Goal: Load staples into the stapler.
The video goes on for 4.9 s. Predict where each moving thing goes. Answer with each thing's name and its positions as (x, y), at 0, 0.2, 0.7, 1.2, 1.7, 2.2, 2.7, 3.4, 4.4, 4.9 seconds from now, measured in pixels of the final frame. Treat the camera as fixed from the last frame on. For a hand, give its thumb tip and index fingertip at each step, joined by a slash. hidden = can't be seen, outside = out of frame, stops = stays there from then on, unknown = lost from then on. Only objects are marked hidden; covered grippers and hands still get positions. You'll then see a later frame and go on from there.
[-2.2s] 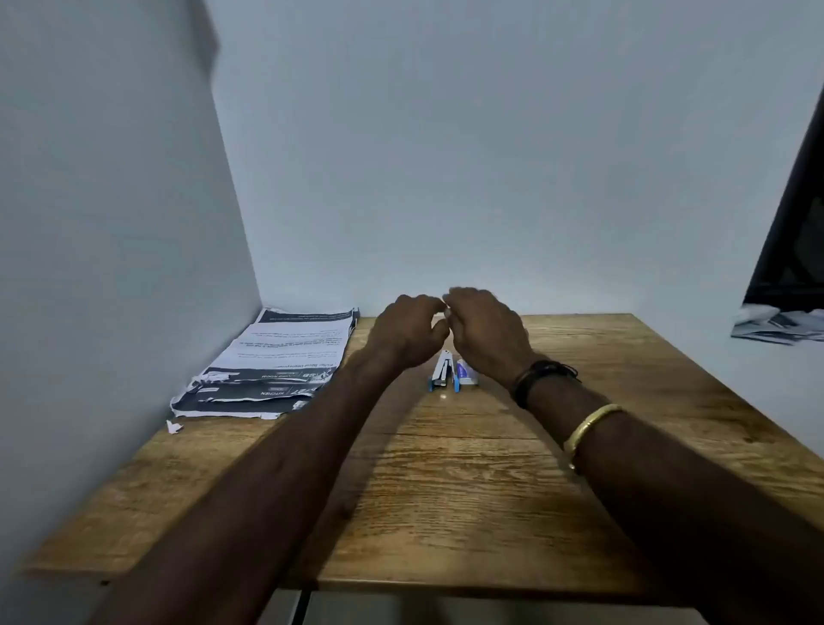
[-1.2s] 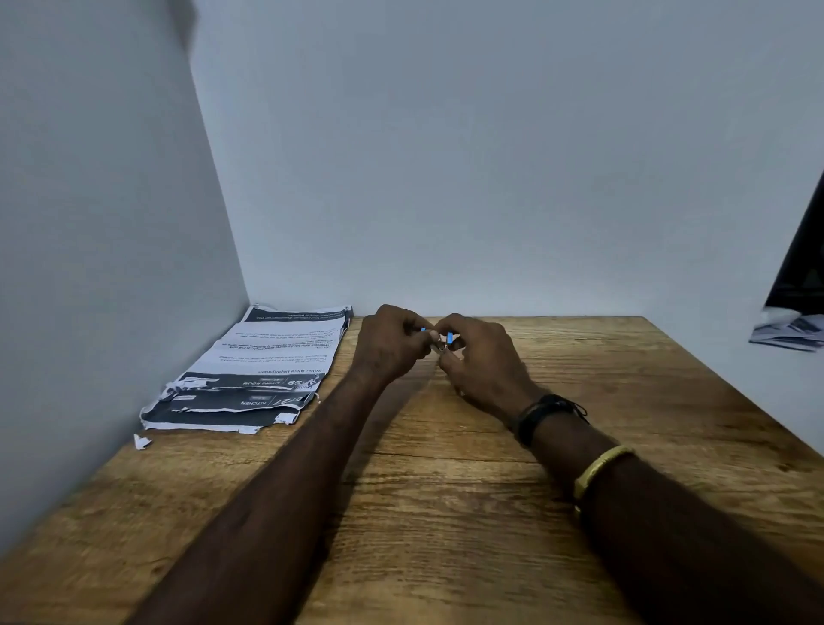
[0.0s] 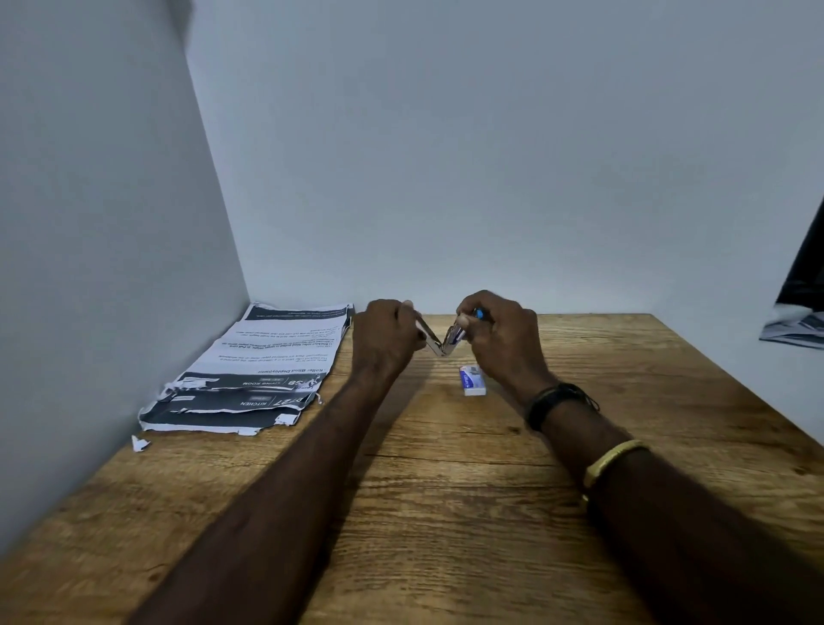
small metal stapler with blue tips: (443, 345) (439, 339) (444, 342) (466, 349) (460, 353) (459, 353) (462, 347) stops
left hand: (409, 300)/(422, 330) (393, 312)/(404, 318) (407, 344)/(403, 357) (477, 326)/(464, 347) (479, 331)/(469, 342) (467, 334)/(466, 346) (460, 324)/(464, 340) (455, 358)/(445, 343) stops
right hand: (461, 317)/(457, 319) (470, 316)/(467, 313) (487, 330)/(481, 322) (481, 342)/(472, 331) (479, 343)/(470, 332) (480, 350)/(469, 335) (483, 341)/(476, 332) (487, 337)/(479, 327) (496, 337)/(470, 322) (495, 335)/(478, 330)

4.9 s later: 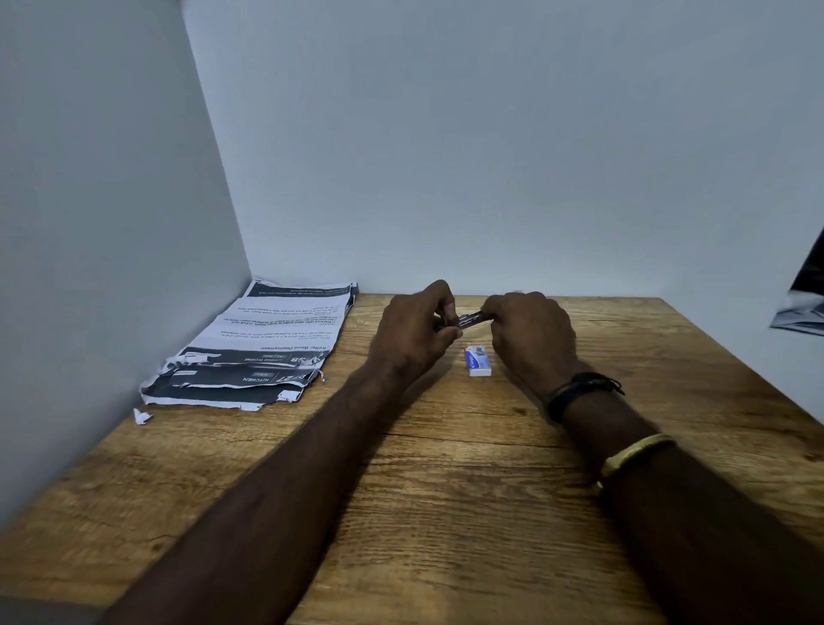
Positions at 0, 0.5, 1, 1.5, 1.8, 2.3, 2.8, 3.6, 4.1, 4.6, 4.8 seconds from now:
small metal stapler with blue tips: (466, 321) (467, 322) (464, 321) (467, 324) (467, 331) (463, 338) (460, 338) (455, 337) (435, 339) stops
left hand: (459, 334)/(452, 317) (462, 331)/(453, 317) (461, 330)/(453, 317) (460, 333)/(455, 322) (460, 338)/(457, 327) (462, 347)/(457, 336) (462, 352)/(457, 323) (452, 349)/(442, 317) (434, 354)/(423, 330) (436, 355)/(426, 336) (436, 354)/(424, 338)
right hand: (503, 315)/(485, 309) (501, 313)/(489, 311) (496, 319)/(469, 312) (497, 322)/(475, 316) (491, 326)/(475, 324) (486, 334)/(472, 341) (467, 334)/(485, 342) (467, 319)/(479, 334) (444, 366)/(454, 369) (444, 363)/(453, 369) (460, 338)/(464, 343)

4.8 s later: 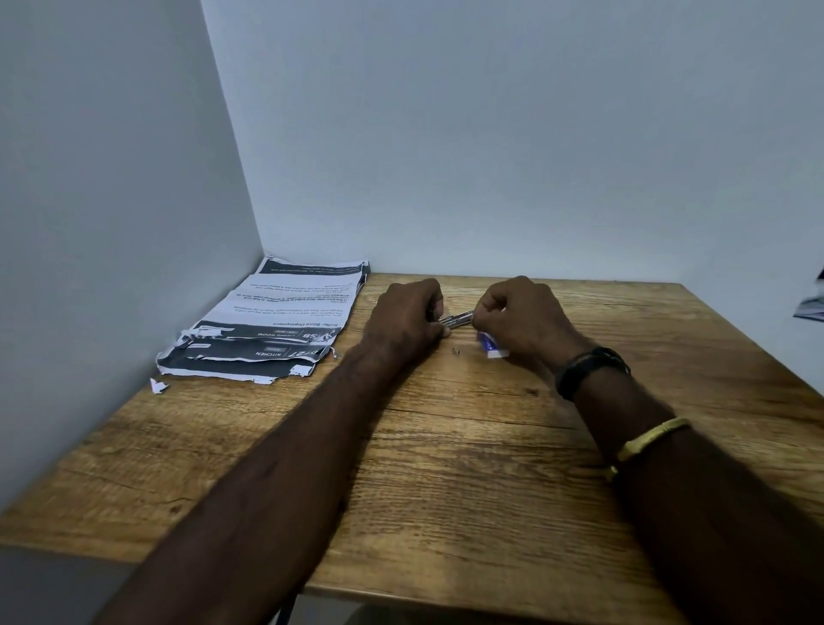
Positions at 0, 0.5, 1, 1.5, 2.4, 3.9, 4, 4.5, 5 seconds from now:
small metal stapler with blue tips: (452, 321) (455, 322) (431, 330) stops
small blue and white staple box: (493, 345) (487, 312) (467, 283) (446, 277) (442, 284) (422, 280) (423, 281) stops
short strip of staples: hidden hidden hidden hidden hidden (486, 299) (481, 333) (472, 343) (475, 344)
left hand: (448, 333)/(436, 317) (459, 307)/(446, 291) (457, 268)/(437, 278) (435, 262)/(430, 279) (432, 267)/(426, 282) (410, 267)/(405, 280) (410, 268)/(405, 281) (415, 271)/(410, 282) (416, 273)/(411, 285)
right hand: (473, 318)/(477, 323) (475, 321)/(481, 298) (451, 288)/(457, 262) (447, 291)/(455, 269) (463, 278)/(461, 282) (488, 296)/(490, 302) (481, 329)/(486, 335) (463, 340)/(457, 335) (466, 323)/(461, 324)

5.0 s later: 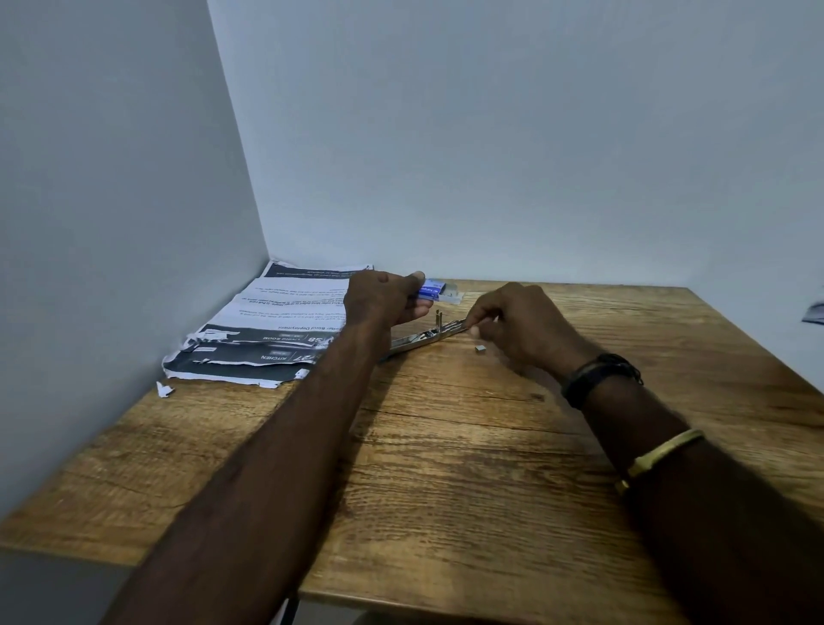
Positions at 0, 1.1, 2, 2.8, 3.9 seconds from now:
small metal stapler with blue tips: (431, 336) (431, 336) (431, 336) (431, 336) (463, 327)
small blue and white staple box: (433, 290) (450, 301) (453, 301) (479, 312) (506, 363)
left hand: (422, 277)/(417, 289) (443, 289)/(438, 297) (445, 291)/(441, 293) (441, 291)/(442, 293) (446, 334)/(453, 325)
right hand: (471, 328)/(466, 328) (489, 299)/(476, 288) (476, 308)/(472, 299) (477, 322)/(490, 311) (487, 340)/(477, 346)

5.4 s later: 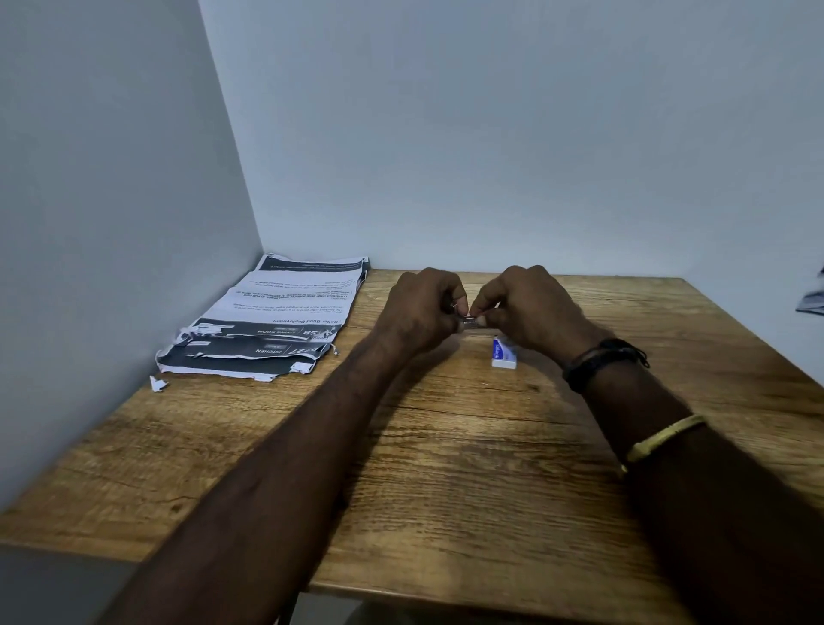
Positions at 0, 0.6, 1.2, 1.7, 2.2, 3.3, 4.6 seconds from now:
small metal stapler with blue tips: (466, 318) (465, 314) (464, 312) (468, 312) (472, 308) (474, 299) (444, 327)
left hand: (458, 328)/(464, 315) (458, 322)/(456, 309) (456, 319)/(455, 307) (458, 320)/(457, 307) (455, 318)/(452, 305) (450, 299)/(461, 295) (443, 315)/(445, 308)
right hand: (479, 317)/(471, 313) (480, 309)/(470, 305) (486, 309)/(470, 307) (485, 312)/(467, 303) (495, 303)/(483, 297) (496, 292)/(495, 294) (452, 345)/(444, 314)

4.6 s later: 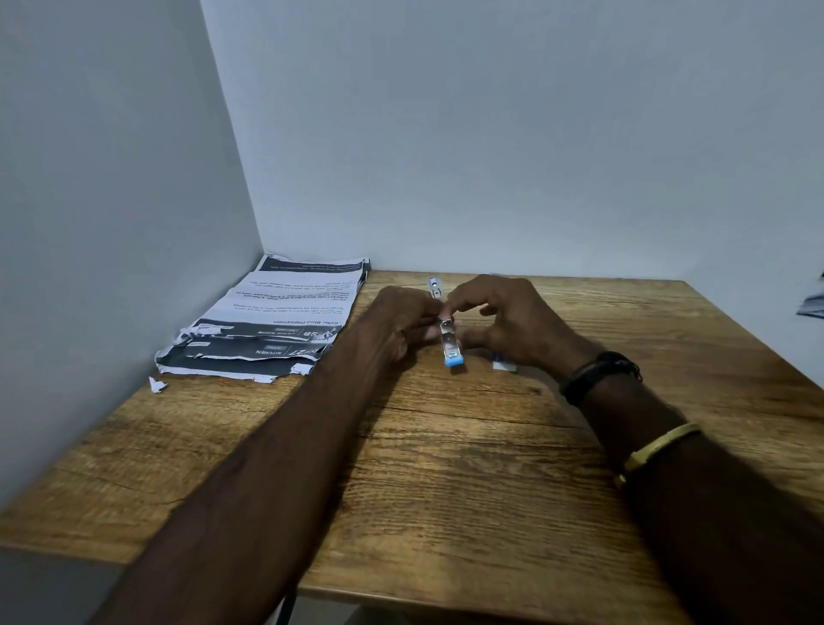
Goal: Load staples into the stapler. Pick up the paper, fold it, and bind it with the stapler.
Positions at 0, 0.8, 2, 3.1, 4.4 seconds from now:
small metal stapler with blue tips: (445, 329) (456, 307) (472, 334) (470, 343) (470, 343)
left hand: (444, 316)/(446, 310) (454, 273)/(462, 311) (458, 301)/(463, 304) (445, 288)/(446, 285) (287, 295)/(297, 283)
right hand: (453, 347)/(445, 316) (474, 308)/(457, 297) (459, 325)/(479, 297) (455, 298)/(463, 293) (342, 300)/(336, 262)

